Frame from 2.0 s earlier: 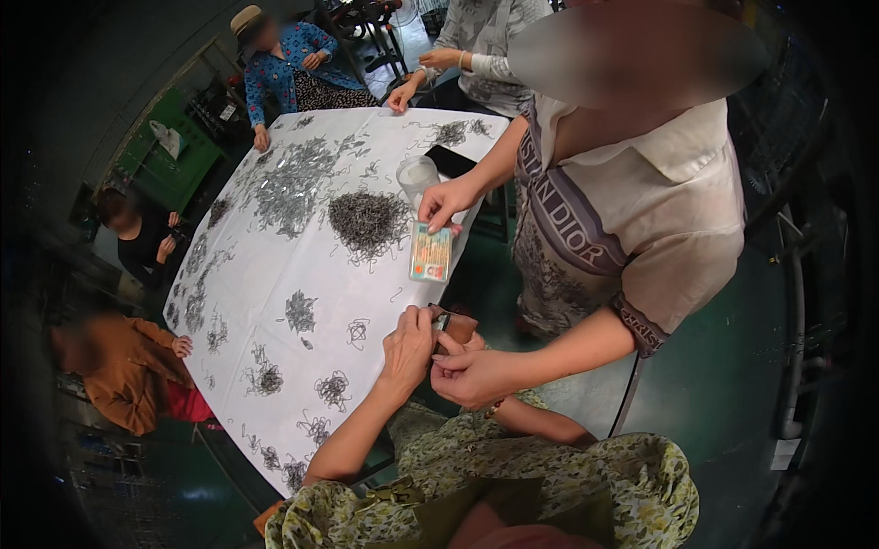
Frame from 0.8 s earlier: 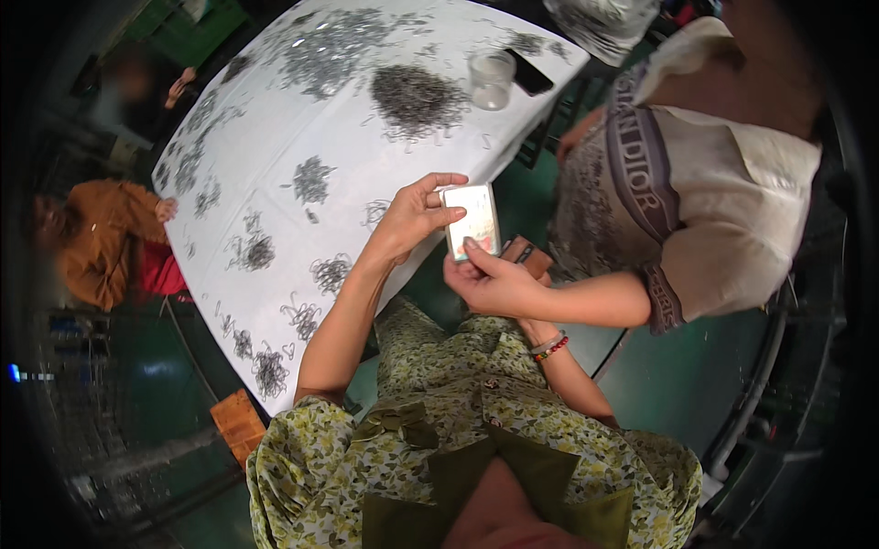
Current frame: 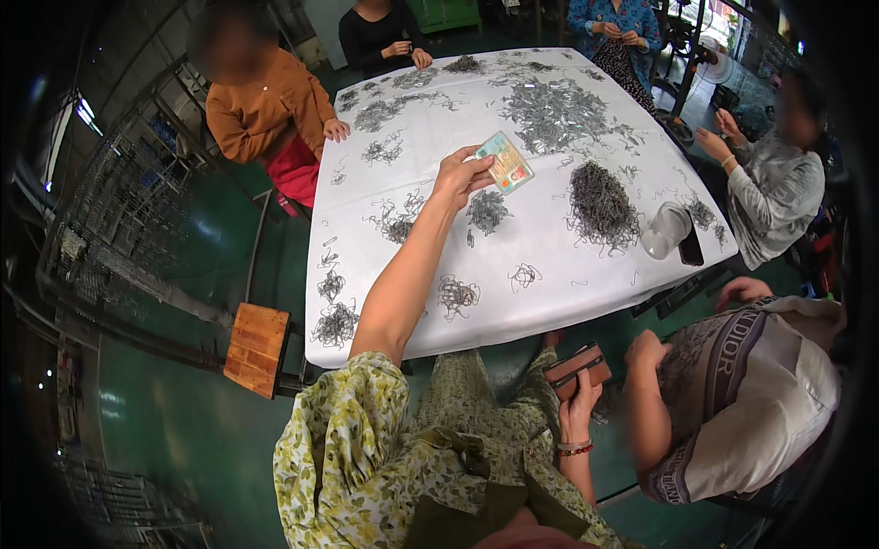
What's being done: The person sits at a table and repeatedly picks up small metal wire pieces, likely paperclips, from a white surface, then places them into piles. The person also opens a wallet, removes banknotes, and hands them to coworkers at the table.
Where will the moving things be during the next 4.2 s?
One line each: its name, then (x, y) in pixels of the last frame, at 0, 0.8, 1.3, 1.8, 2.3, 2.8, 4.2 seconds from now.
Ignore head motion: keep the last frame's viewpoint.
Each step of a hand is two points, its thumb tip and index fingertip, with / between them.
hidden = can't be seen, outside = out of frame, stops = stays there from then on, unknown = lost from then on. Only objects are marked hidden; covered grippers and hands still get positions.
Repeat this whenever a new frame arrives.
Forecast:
teal and yellow card in plastic sleeve: (504, 162) (503, 159) (512, 160) (524, 170) (534, 172) (536, 259) (564, 321)
brown leather wallet: (578, 372) (574, 373) (582, 371) (573, 380) (572, 380) (563, 421) (581, 312)
left hand: (491, 158)/(483, 152) (497, 148)/(491, 141) (501, 187)/(501, 185) (498, 189)/(507, 191) (507, 189)/(515, 191) (520, 281)/(513, 281) (566, 311)/(578, 279)
right hand: (581, 366)/(587, 354) (578, 371)/(585, 363) (589, 368)/(593, 361) (579, 376)/(584, 369) (577, 378)/(583, 369) (576, 405)/(582, 389) (581, 305)/(592, 303)

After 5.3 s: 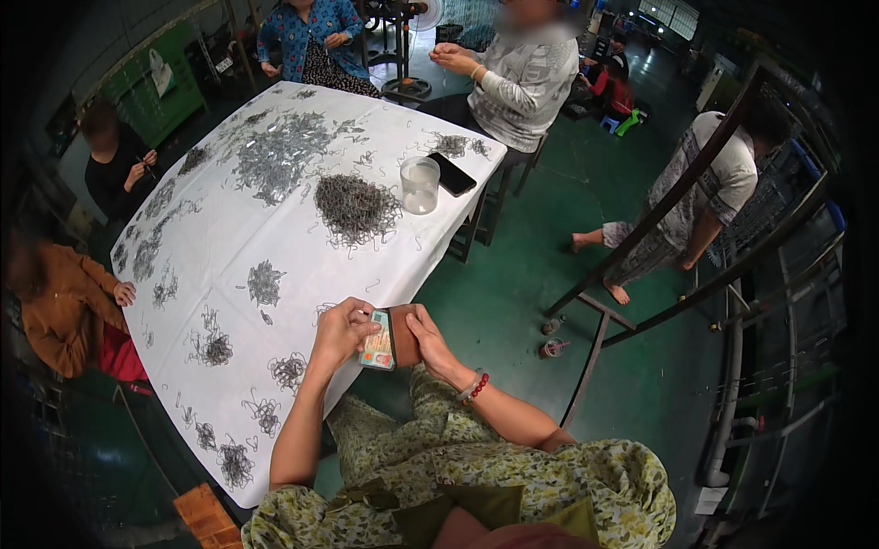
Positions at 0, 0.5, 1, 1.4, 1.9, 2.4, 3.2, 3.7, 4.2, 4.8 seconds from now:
teal and yellow card in plastic sleeve: (376, 339) (376, 344) (377, 344) (397, 344) (395, 352) (406, 345) (388, 335) (382, 327) (380, 341) (390, 352)
brown leather wallet: (402, 335) (396, 343) (394, 344) (410, 342) (409, 351) (413, 346) (399, 337) (393, 328) (392, 350) (404, 362)
left hand: (375, 326)/(371, 314) (374, 325)/(367, 314) (373, 334)/(364, 329) (380, 359)/(381, 348) (382, 360)/(377, 351) (397, 352)/(396, 342) (378, 335)/(376, 320) (371, 327)/(370, 311) (378, 324)/(377, 315) (382, 334)/(388, 320)
right hand: (409, 313)/(398, 311) (405, 319)/(393, 316) (408, 320)/(394, 317) (426, 316)/(409, 317) (428, 324)/(411, 324) (429, 316)/(411, 315) (402, 325)/(404, 312) (404, 313)/(400, 309) (392, 324)/(393, 314) (397, 334)/(401, 329)

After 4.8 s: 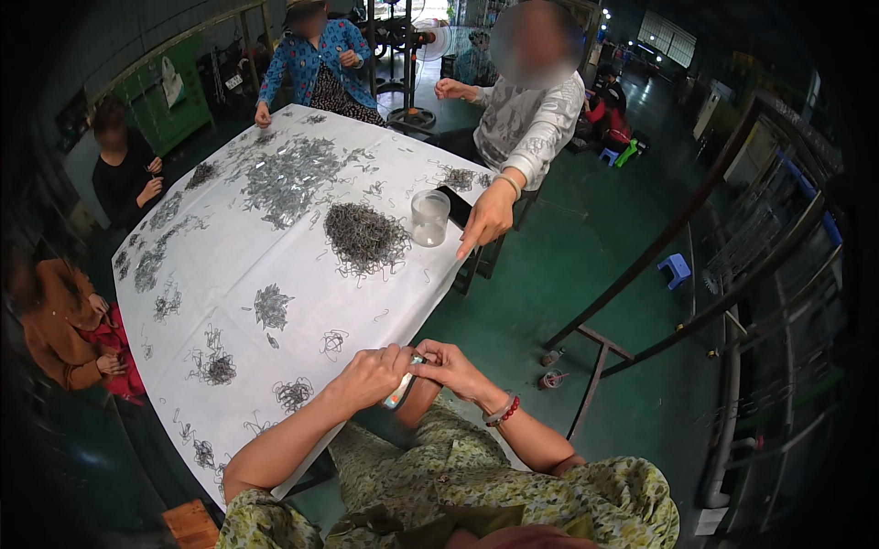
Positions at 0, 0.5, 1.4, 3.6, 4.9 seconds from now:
teal and yellow card in plastic sleeve: (402, 384) (402, 391) (415, 352) (442, 329) hidden
brown leather wallet: (416, 394) (417, 399) (418, 381) (446, 338) (456, 340)
left hand: (395, 367)/(400, 354) (398, 368)/(408, 358) (412, 344)/(412, 335) (426, 327)/(419, 322) (412, 333)/(401, 322)
right hand: (409, 368)/(412, 363) (409, 374)/(417, 371) (413, 350)/(413, 346) (455, 319)/(456, 317) (456, 339)/(460, 325)

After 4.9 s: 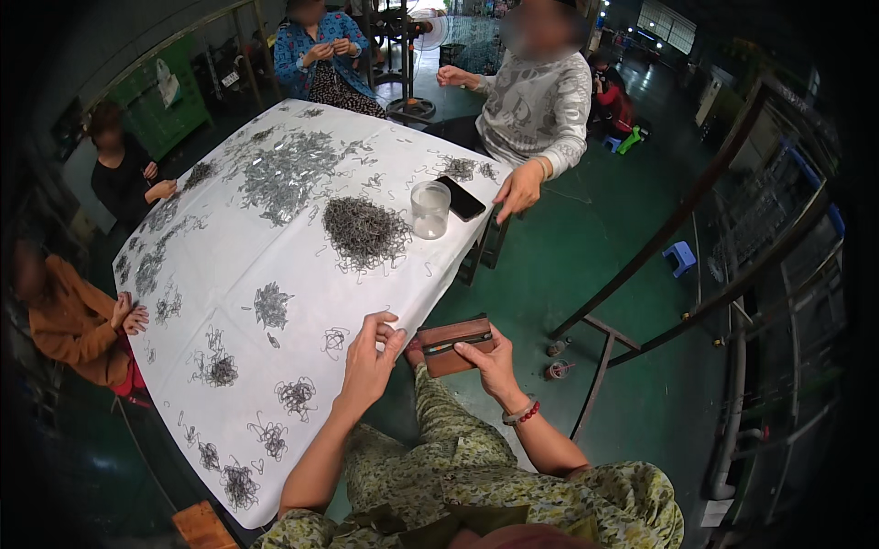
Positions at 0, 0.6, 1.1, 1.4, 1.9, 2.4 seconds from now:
brown leather wallet: (457, 346) (436, 362) (437, 330) (438, 325) (446, 356) (459, 337)
left hand: (410, 340)/(399, 328) (416, 357)/(407, 323) (410, 328)/(424, 315) (416, 323)/(426, 312) (432, 348)/(425, 341) (431, 348)/(448, 327)
right hand: (457, 345)/(461, 330) (437, 357)/(438, 339) (437, 330)/(434, 306) (436, 331)/(434, 304) (469, 321)/(441, 325) (481, 300)/(458, 309)

